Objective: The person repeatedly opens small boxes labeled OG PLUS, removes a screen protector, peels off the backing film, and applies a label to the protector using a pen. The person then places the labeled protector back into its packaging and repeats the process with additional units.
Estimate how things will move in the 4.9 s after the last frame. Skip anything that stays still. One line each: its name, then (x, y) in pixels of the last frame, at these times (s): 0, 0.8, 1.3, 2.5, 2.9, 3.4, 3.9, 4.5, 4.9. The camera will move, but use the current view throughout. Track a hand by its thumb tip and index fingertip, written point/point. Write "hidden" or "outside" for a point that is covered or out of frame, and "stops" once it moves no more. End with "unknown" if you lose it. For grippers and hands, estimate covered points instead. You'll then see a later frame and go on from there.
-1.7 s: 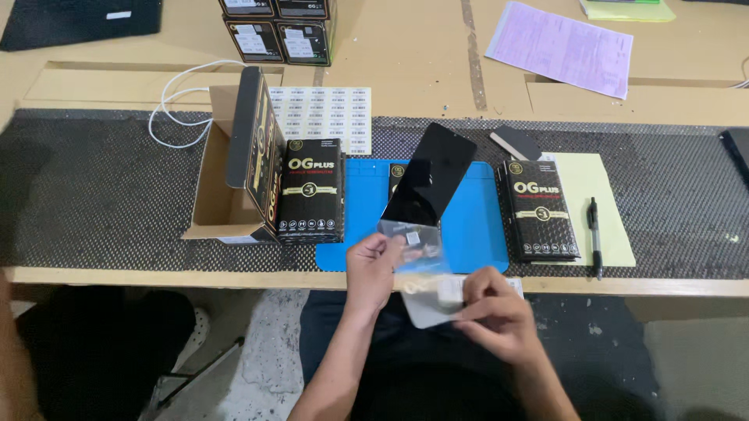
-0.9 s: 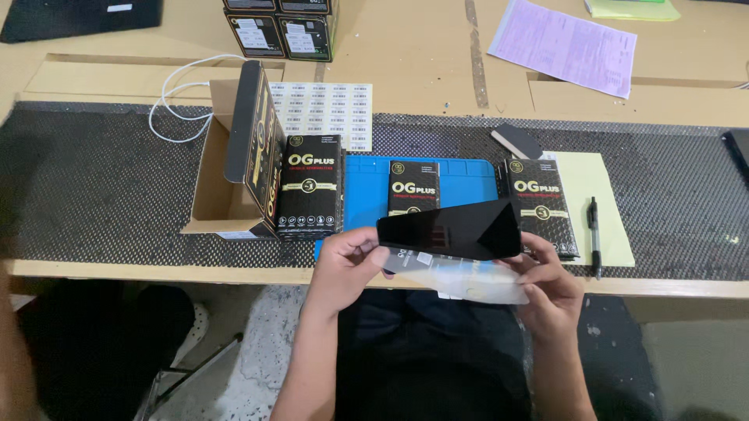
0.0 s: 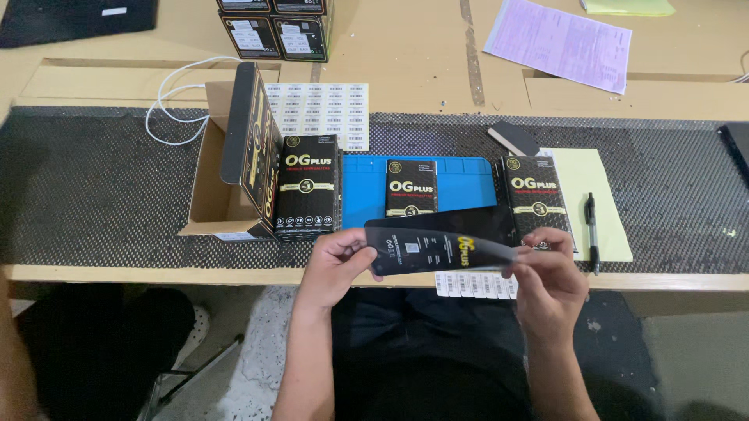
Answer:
phone screen panel with orange flex cable: (442, 228) (453, 251) (446, 254) (467, 253) (465, 235) (470, 255) (452, 212) (457, 202) (443, 187)
clear film printed OG PLUS: (442, 251) (453, 259) (446, 261) (466, 237) (467, 209) (479, 228) (452, 212) (457, 202) (443, 187)
left hand: (379, 251)/(387, 250) (382, 252)/(392, 246) (379, 250)/(390, 249) (404, 234)/(411, 242) (405, 218)/(401, 235) (417, 232)/(413, 250) (402, 222)/(412, 221) (417, 246)/(418, 229) (431, 245)/(416, 222)
right hand: (514, 270)/(515, 266) (525, 282)/(522, 280) (526, 291)/(523, 273) (541, 234)/(536, 233) (554, 201)/(549, 198) (569, 210)/(571, 214) (554, 259)/(551, 259) (518, 219)/(508, 183) (452, 255)/(449, 236)

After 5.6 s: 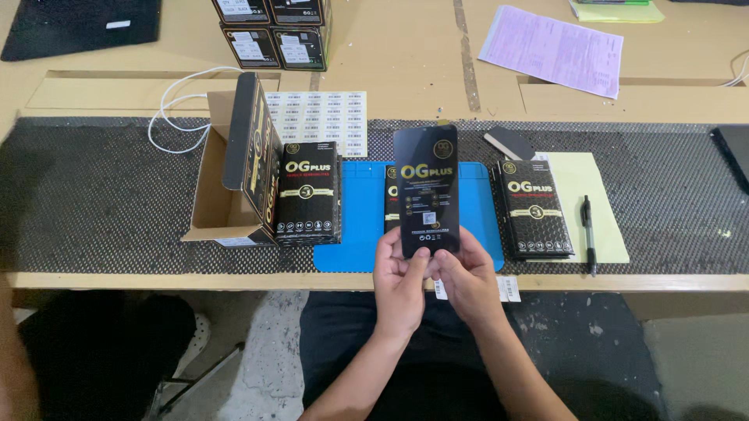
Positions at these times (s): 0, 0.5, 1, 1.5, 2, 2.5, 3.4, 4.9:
phone screen panel with orange flex cable: (427, 192) (418, 192) (417, 193) (443, 193) (449, 193) (451, 193) (456, 197) (413, 202)
clear film printed OG PLUS: (427, 192) (418, 192) (417, 193) (443, 193) (449, 193) (451, 193) (456, 197) hidden
left hand: (427, 249)/(412, 226) (421, 251)/(400, 233) (421, 252)/(398, 234) (431, 253)/(419, 224) (432, 253)/(421, 221) (433, 253)/(420, 224) (438, 256)/(425, 227) (413, 246)/(412, 197)
right hand: (436, 254)/(439, 228) (465, 244)/(437, 219) (456, 245)/(440, 212) (452, 239)/(451, 232) (450, 248)/(448, 235) (438, 262)/(447, 242) (450, 260)/(454, 236) (433, 268)/(436, 293)

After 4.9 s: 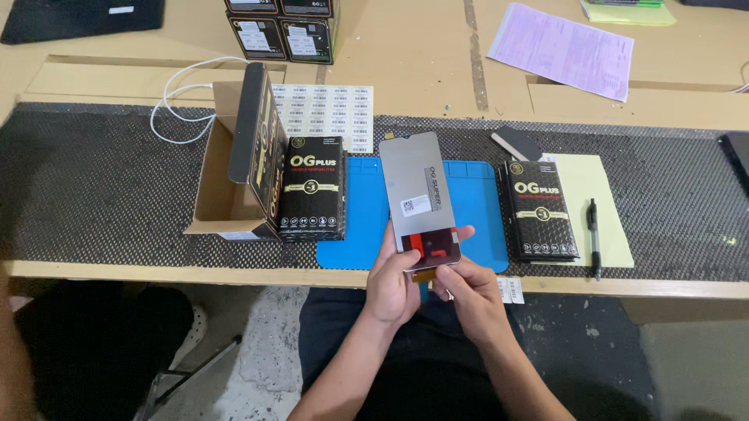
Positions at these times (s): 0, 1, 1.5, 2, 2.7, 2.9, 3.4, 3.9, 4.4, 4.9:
phone screen panel with orange flex cable: (420, 201) (425, 184) (406, 150) (433, 184) (429, 196) (432, 200) (436, 202) (438, 209) (453, 219) (450, 219)
small white barcode label: (516, 290) (516, 290) (516, 290) (516, 290) (516, 290) (516, 290) (518, 289) (522, 284) (486, 245) (455, 215)
left hand: (420, 246)/(420, 197) (429, 234)/(416, 184) (410, 195)/(411, 152) (428, 227)/(432, 183) (441, 260)/(431, 205) (445, 260)/(435, 204) (444, 266)/(438, 209) (441, 267)/(439, 214) (445, 286)/(447, 228) (441, 281)/(443, 226)
right hand: (438, 268)/(440, 294) (421, 272)/(427, 291) (431, 302)/(436, 279) (439, 285)/(435, 272) (507, 289)/(512, 260) (545, 284)/(537, 305) (519, 297)/(510, 302) (525, 294)/(519, 304) (477, 246)/(493, 248) (442, 213)/(462, 213)

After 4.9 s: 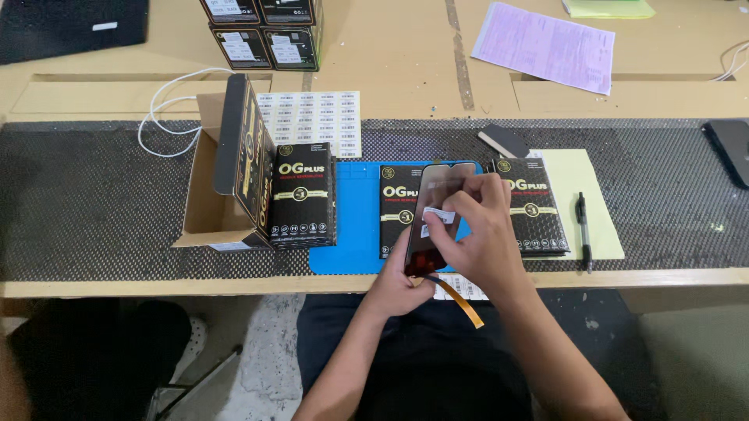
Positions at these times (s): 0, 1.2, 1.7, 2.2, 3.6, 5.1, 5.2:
black pen: (583, 232) (589, 213) (589, 249) (566, 293) (511, 254) stops
right hand: (428, 214)/(448, 213) (585, 223)/(601, 212) (585, 251)/(601, 215) (546, 300)/(654, 214) (449, 229)/(461, 231) stops

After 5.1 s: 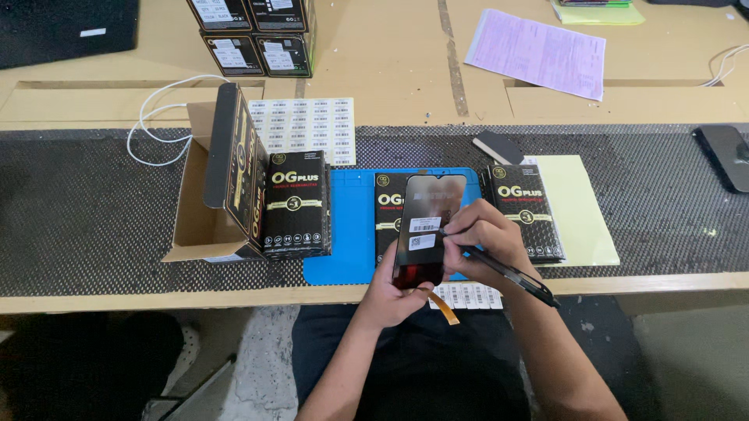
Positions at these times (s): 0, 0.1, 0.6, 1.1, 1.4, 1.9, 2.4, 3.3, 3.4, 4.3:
phone screen panel with orange flex cable: (427, 232) (428, 231) (420, 229) (423, 227) (421, 229) (422, 224) (410, 219) (412, 219) (413, 217) (492, 233)
black pen: (506, 271) (506, 268) (537, 247) (564, 254) (568, 263) (592, 232) (548, 222) (479, 207) (480, 198) (480, 198)
small white barcode label: (425, 225) (426, 224) (417, 219) (419, 219) (418, 219) (419, 214) (407, 206) (409, 207) (410, 204) hidden
left hand: (435, 292)/(422, 244) (435, 290)/(422, 240) (435, 287)/(420, 239) (434, 287)/(420, 235) (435, 287)/(422, 236) (435, 280)/(425, 230) (429, 286)/(414, 222) (426, 275)/(418, 221) (426, 275)/(418, 221) (434, 220)/(391, 182)
right hand: (442, 239)/(452, 242) (443, 242)/(455, 246) (532, 249)/(536, 201) (558, 261)/(563, 209) (563, 270)/(564, 206) (574, 242)/(597, 195) (543, 232)/(560, 203) (481, 231)/(480, 209) (471, 239)/(472, 218) (489, 259)/(483, 240)

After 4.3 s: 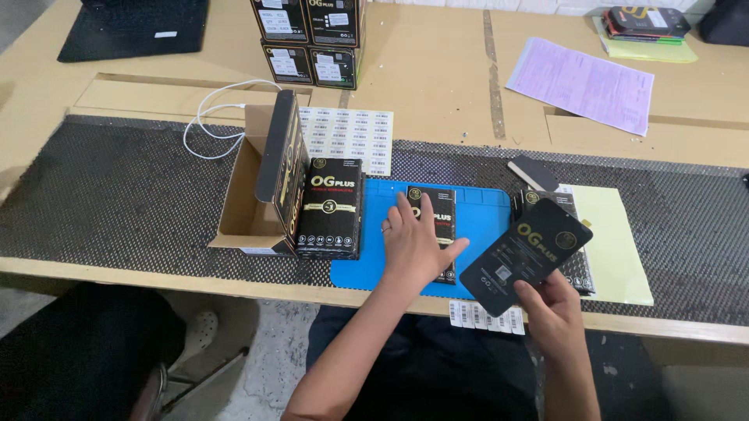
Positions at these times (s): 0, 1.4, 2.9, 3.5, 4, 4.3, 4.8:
phone screen panel with orange flex cable: (525, 257) (510, 254) hidden hidden hidden hidden hidden
slim black OG PLUS box: (435, 229) (470, 282) (566, 232) (560, 236) (560, 244) stops
left hand: (468, 237)/(427, 196) (458, 322)/(474, 256) (541, 292)/(550, 258) (541, 296)/(549, 258) (520, 309)/(529, 271) (410, 294)/(415, 258) (352, 275)/(347, 257)
right hand: (519, 283)/(515, 263) (520, 282)/(503, 267) (581, 251)/(592, 235) (574, 254)/(585, 238) (583, 268)/(597, 250) (515, 296)/(507, 294) (470, 328)/(464, 330)

